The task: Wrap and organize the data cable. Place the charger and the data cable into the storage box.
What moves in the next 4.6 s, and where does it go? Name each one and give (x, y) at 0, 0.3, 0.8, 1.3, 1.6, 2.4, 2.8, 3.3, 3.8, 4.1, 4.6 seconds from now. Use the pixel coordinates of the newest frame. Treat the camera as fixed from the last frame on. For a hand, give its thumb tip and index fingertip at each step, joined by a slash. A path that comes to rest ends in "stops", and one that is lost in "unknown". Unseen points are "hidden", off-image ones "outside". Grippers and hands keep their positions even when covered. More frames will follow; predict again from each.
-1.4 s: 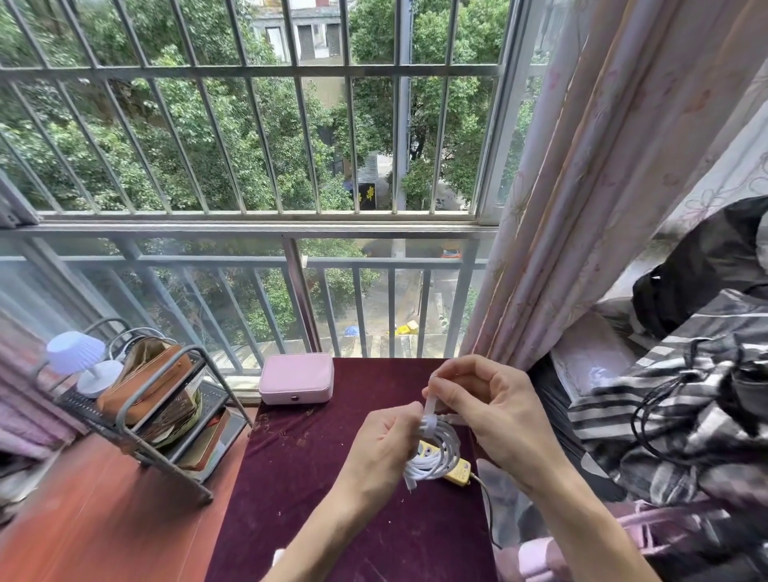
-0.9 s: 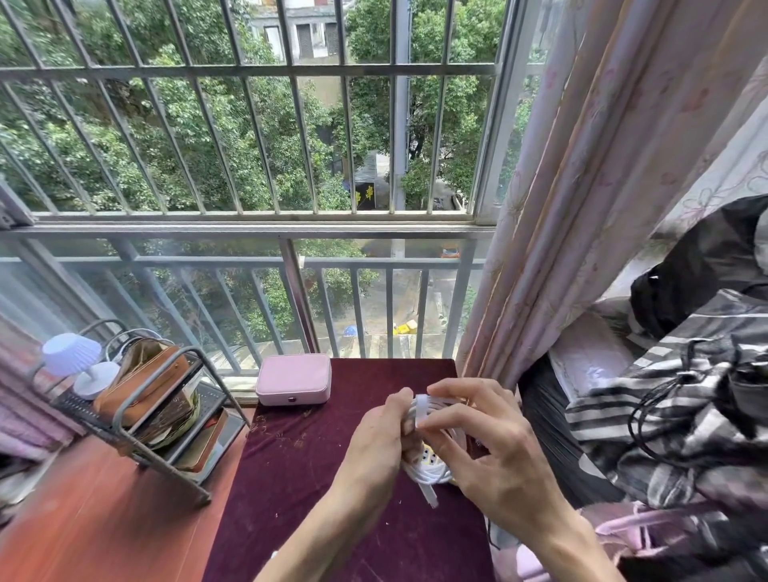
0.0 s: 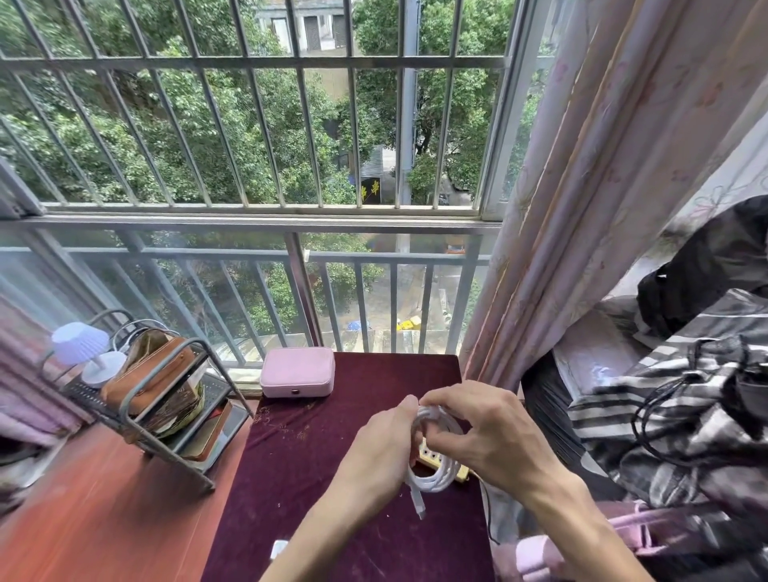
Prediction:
coiled white data cable: (432, 451) (410, 426) (388, 485) (403, 539) (401, 561) (389, 534) outside outside outside outside outside
small white charger: (280, 550) (280, 550) (280, 550) (280, 550) (282, 545) outside outside outside outside outside outside
left hand: (414, 396)/(423, 449) (397, 417)/(410, 437) (392, 502)/(388, 497) (299, 576)/(289, 573) (299, 545)/(276, 547) outside outside outside outside outside outside
right hand: (429, 427)/(423, 407) (441, 416)/(449, 384) (403, 482)/(403, 512) (411, 544)/(412, 558) (411, 564)/(409, 579) (402, 534)/(410, 551) outside outside outside outside outside

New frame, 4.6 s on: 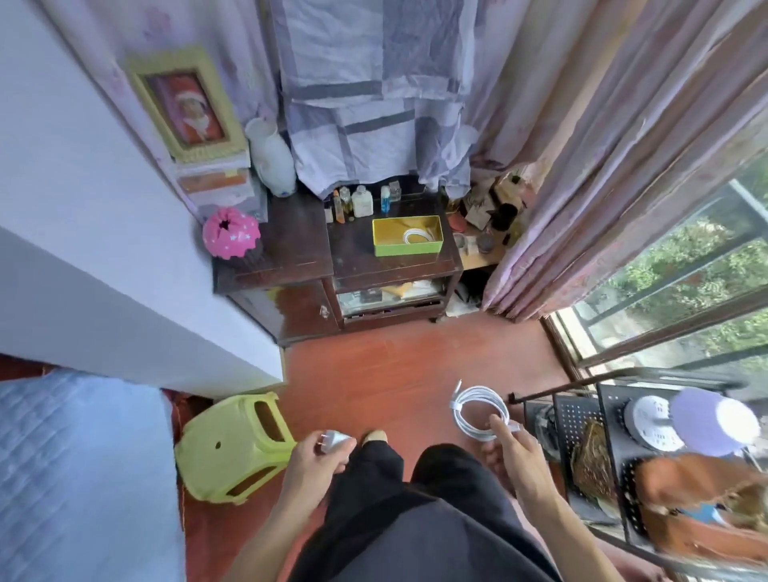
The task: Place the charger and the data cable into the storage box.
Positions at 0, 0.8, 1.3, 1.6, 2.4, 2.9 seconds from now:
coiled white data cable: (480, 413) (477, 243) (444, 212) (424, 216) (418, 236) (417, 214)
small white charger: (334, 442) (389, 245) (366, 204) (378, 199) (378, 221) (382, 208)
left hand: (352, 445)/(344, 451) (406, 248)/(393, 258) (376, 212)/(371, 213) (388, 202)/(382, 213) (385, 226)/(381, 228) (387, 213)/(384, 216)
right hand: (490, 420)/(484, 441) (486, 246)/(479, 259) (450, 213)/(453, 221) (434, 215)/(431, 231) (425, 234)/(430, 246) (424, 218)/(422, 227)

